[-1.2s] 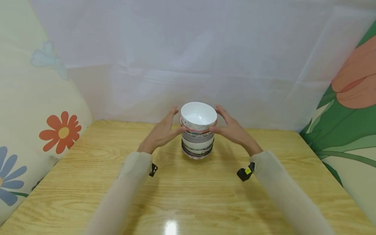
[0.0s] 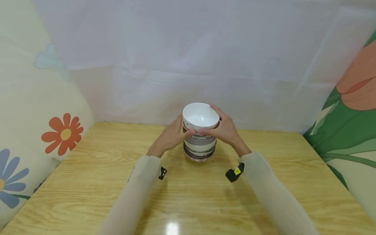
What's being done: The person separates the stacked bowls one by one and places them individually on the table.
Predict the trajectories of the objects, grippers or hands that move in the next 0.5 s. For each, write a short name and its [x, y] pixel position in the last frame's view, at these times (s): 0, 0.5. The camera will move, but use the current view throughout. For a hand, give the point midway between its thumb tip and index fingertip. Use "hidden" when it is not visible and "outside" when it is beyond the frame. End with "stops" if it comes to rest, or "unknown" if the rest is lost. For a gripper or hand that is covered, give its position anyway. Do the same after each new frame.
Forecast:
white bowl: [200, 117] [210, 109]
right hand: [199, 117] [209, 110]

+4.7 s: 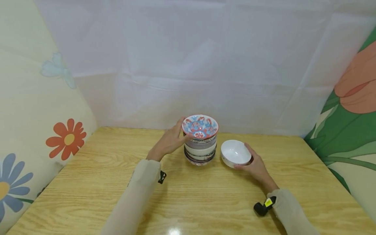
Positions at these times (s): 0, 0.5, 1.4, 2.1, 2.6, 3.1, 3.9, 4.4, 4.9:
right hand: [234, 154] [233, 155] [233, 155] [233, 149] [227, 137] [215, 130] [199, 126] stops

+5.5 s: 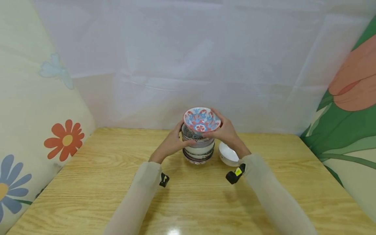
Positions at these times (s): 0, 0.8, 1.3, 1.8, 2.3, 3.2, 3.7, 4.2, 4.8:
red and blue floral bowl: [202, 121] [217, 116] [234, 119] [248, 127] [257, 134] [267, 146] [267, 151] [267, 154] [268, 155]
right hand: [201, 120] [217, 116] [233, 119] [248, 127] [257, 134] [267, 146] [267, 151] [266, 154] [267, 157]

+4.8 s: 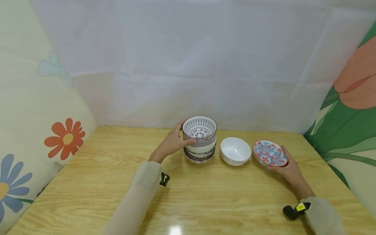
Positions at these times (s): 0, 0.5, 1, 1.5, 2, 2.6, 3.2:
right hand: [269, 156] [270, 156] [271, 156] [272, 149] [262, 139] [243, 132] [216, 129]

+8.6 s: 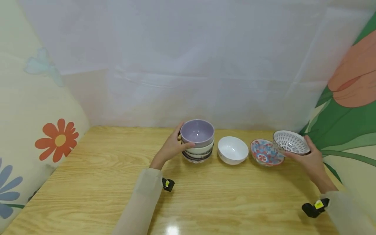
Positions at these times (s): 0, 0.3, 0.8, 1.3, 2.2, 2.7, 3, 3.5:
black and white patterned bowl: [291, 144] [299, 147] [304, 151] [303, 156] stops
right hand: [291, 142] [298, 146] [305, 152] [304, 156] [299, 157] [298, 156] [304, 153] [277, 143]

